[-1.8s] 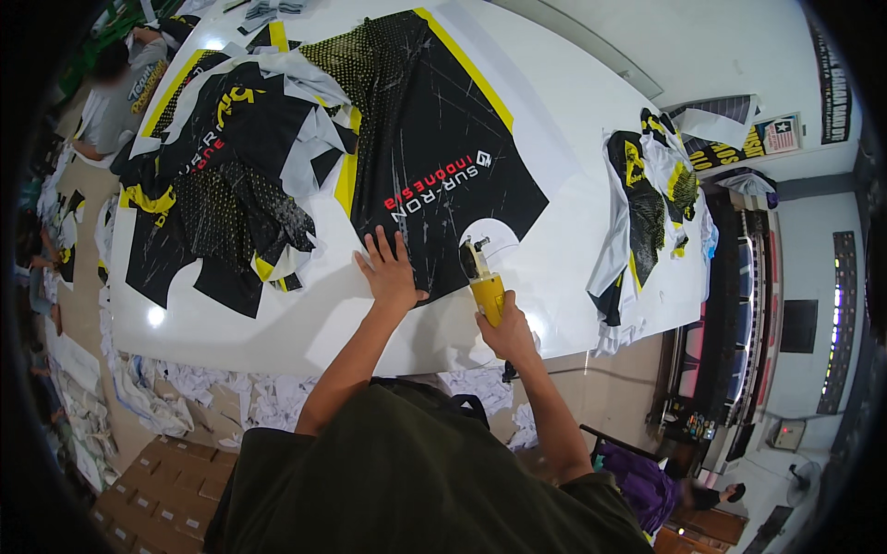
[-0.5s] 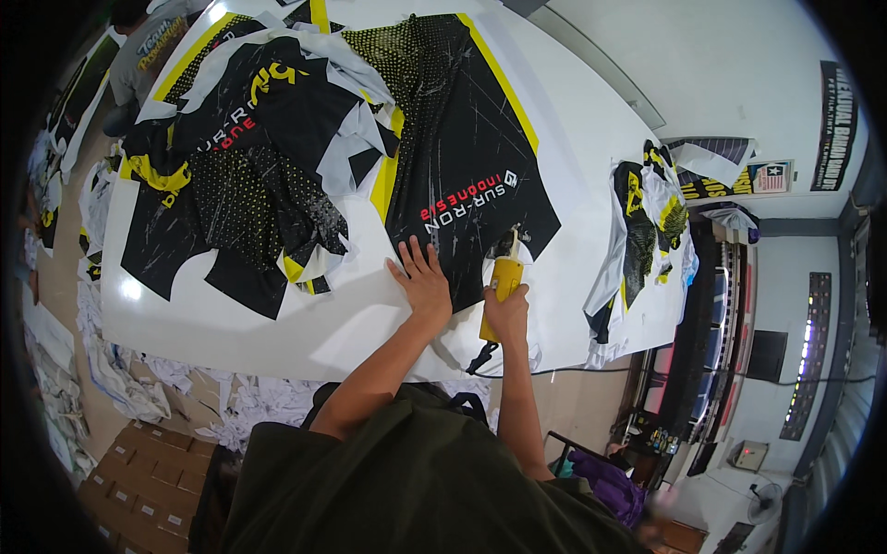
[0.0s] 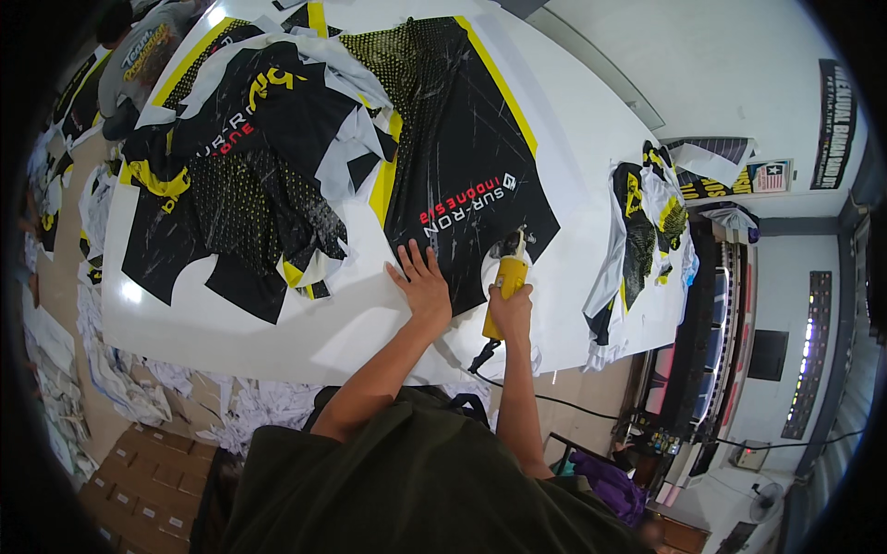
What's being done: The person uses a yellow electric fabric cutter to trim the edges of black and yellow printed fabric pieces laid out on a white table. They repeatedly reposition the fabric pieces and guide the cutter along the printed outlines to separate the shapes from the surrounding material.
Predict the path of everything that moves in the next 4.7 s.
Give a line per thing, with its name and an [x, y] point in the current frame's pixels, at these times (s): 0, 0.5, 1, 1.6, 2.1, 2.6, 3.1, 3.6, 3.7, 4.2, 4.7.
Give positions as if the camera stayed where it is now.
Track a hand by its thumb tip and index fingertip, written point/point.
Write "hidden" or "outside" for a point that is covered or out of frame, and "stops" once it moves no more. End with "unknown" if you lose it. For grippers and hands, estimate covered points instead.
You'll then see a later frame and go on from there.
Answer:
yellow electric fabric cutter: [510, 276] [553, 354] [597, 348] [559, 310] [558, 297] [553, 277] [546, 248] [544, 225] [545, 220] [546, 200] [552, 221]
black Sur-Ron Indonesia jersey panel: [456, 157] [465, 167] [468, 163] [463, 170] [455, 180] [454, 177] [453, 173] [449, 172] [448, 172] [441, 175] [433, 178]
left hand: [433, 290]/[427, 250] [433, 305]/[414, 247] [516, 244]/[492, 198] [484, 291]/[462, 231] [486, 294]/[466, 233] unknown
right hand: [493, 287]/[517, 292] [545, 360]/[552, 365] [593, 358]/[595, 357] [562, 333]/[571, 318] [558, 317]/[569, 305] [553, 300]/[565, 288] [542, 267]/[557, 260] [534, 239]/[553, 238] [533, 233]/[552, 233] [532, 207]/[554, 211] [545, 239]/[563, 233]

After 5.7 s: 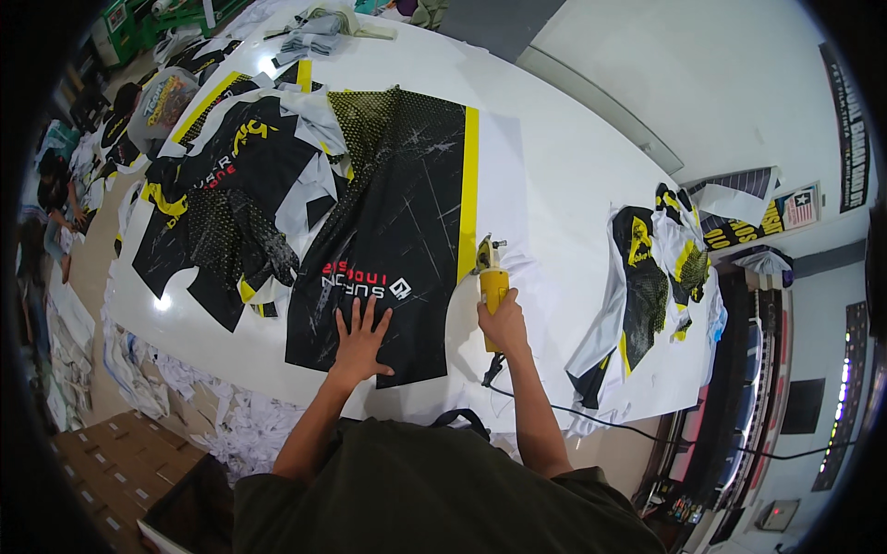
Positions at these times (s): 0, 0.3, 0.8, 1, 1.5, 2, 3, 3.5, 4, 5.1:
yellow electric fabric cutter: [493, 284] [494, 256] [496, 195] [497, 176] [495, 138] [497, 107] [589, 403] [629, 418] [646, 384] [662, 361]
black Sur-Ron Indonesia jersey panel: [396, 229] [396, 225] [395, 218] [396, 219] [396, 220] [392, 213] [291, 160] [300, 152] stops
ebike land jersey panel with round yellow logo: [639, 281] [639, 281] [639, 281] [639, 281] [639, 281] [639, 281] [639, 281] [639, 281] [603, 276] [562, 319]
black ebike land sleeve panel: [589, 381] [589, 381] [589, 381] [589, 381] [589, 381] [589, 381] [589, 381] [589, 381] [501, 258] [472, 283]
right hand: [482, 304]/[505, 300] [486, 276]/[508, 270] [485, 218]/[509, 212] [486, 201]/[511, 195] [485, 162]/[509, 158] [485, 127]/[506, 124] [561, 407]/[569, 406] [601, 418]/[601, 422] [628, 388]/[623, 392] [613, 366]/[605, 358]

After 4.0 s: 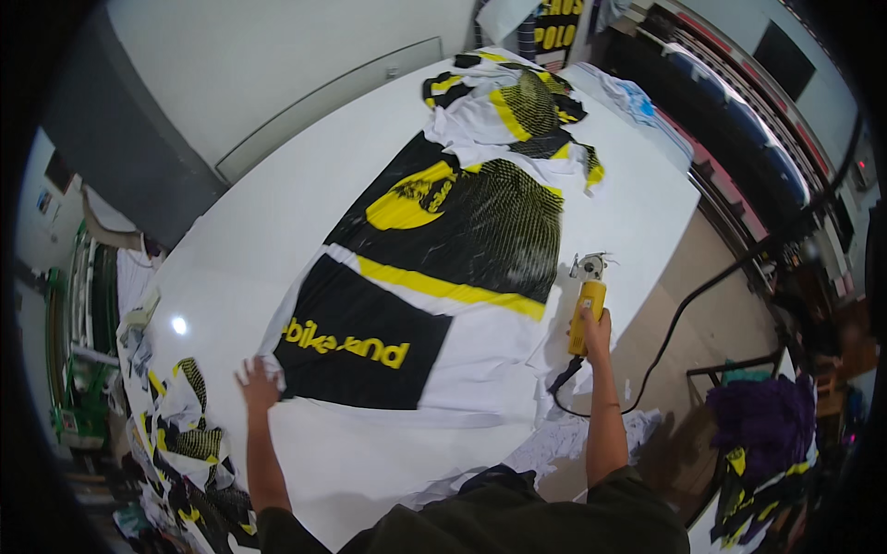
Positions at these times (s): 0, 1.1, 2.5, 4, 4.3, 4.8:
yellow electric fabric cutter: [590, 299] [575, 267] [575, 267] [566, 316] [475, 429] [415, 474]
ebike land jersey panel with round yellow logo: [464, 229] [394, 379] [362, 242] [380, 267] stops
black ebike land sleeve panel: [358, 339] [276, 454] [218, 323] [245, 358] stops
left hand: [286, 375]/[265, 357] [285, 519]/[274, 505] [286, 456]/[266, 436] [310, 471]/[282, 463] [318, 470]/[285, 457] [324, 472]/[287, 458]
right hand: [588, 309]/[592, 312] [505, 351]/[497, 343] [498, 244]/[489, 228] [573, 306]/[562, 314] [499, 431]/[514, 408] [456, 479]/[466, 455]

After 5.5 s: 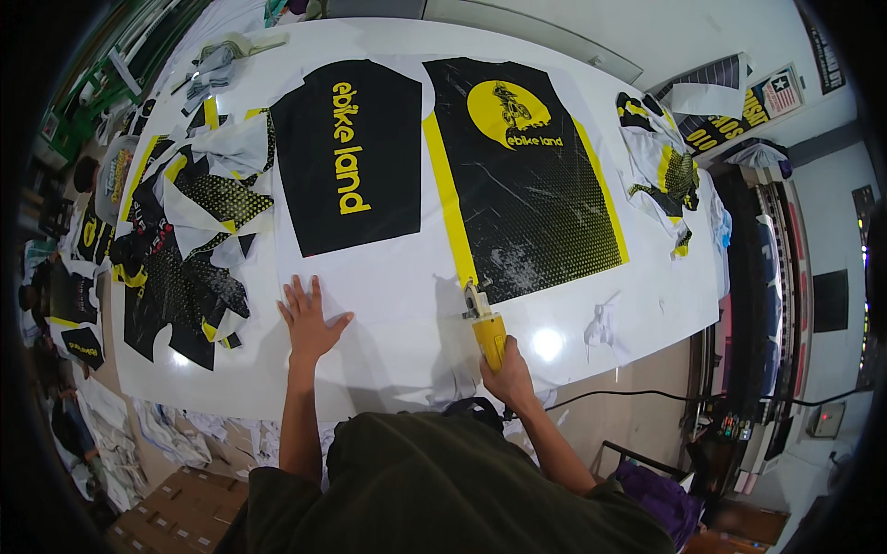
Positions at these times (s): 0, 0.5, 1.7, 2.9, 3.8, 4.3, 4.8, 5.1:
yellow electric fabric cutter: [488, 332] [475, 269] [447, 151] [440, 95] [490, 154] [524, 332] [513, 336] [513, 332]
black ebike land sleeve panel: [349, 154] [349, 154] [349, 154] [349, 154] [307, 247] [306, 257] stops
right hand: [484, 358]/[505, 344] [473, 299]/[493, 286] [443, 176]/[467, 166] [434, 112]/[458, 105] [476, 166]/[486, 166] [514, 356]/[539, 344] [498, 361]/[523, 355] [500, 357]/[524, 351]

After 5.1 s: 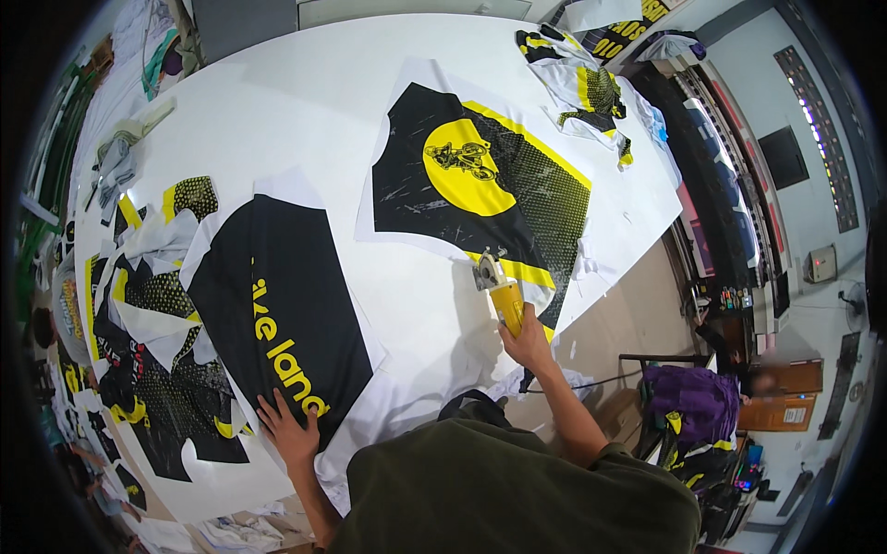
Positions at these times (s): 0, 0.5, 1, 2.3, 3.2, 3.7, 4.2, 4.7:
yellow electric fabric cutter: [504, 298] [504, 295] [502, 284] [480, 249] [457, 233] [441, 227] [419, 223] [386, 218]
left hand: [312, 412]/[274, 391] [327, 419]/[286, 401] [340, 421]/[296, 405] [396, 415]/[339, 404] unknown
right hand: [503, 326]/[522, 312] [503, 322]/[521, 308] [505, 312]/[521, 294] [494, 273]/[502, 251] [478, 254]/[480, 230] [465, 246]/[464, 221] [446, 241]/[439, 211] [415, 237]/[414, 209]

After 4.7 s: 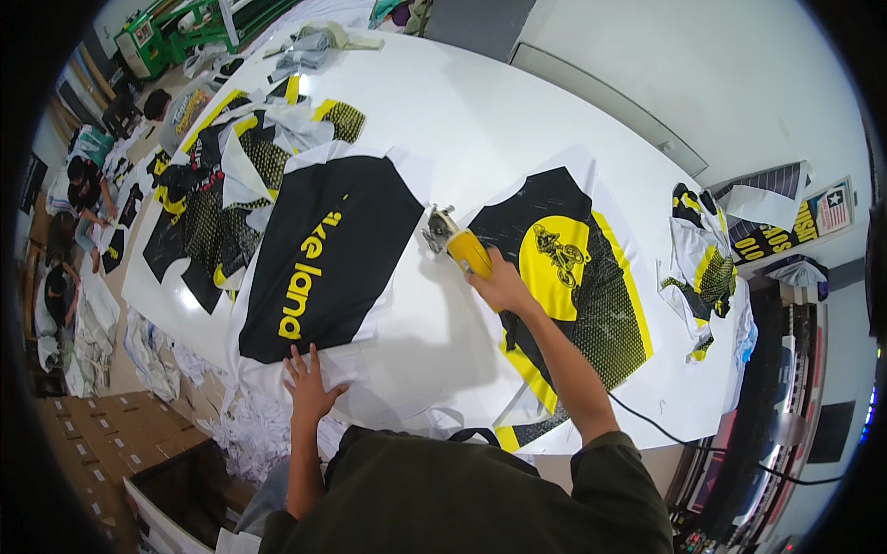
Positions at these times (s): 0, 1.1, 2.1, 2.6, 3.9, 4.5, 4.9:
yellow electric fabric cutter: [464, 249] [576, 409] [485, 451] [499, 428] [558, 277] [571, 242] [571, 265]
ebike land jersey panel with round yellow logo: [561, 294] [525, 238] [460, 273] hidden [460, 250] [461, 247] [456, 253]
left hand: [345, 393]/[309, 347] [507, 313]/[500, 259] [386, 356]/[414, 292] unknown
right hand: [474, 280]/[491, 261] [561, 424]/[570, 424] [465, 467]/[488, 468] [480, 445]/[502, 448] [544, 294]/[564, 297] [559, 260]/[580, 258] [571, 293]/[585, 277]

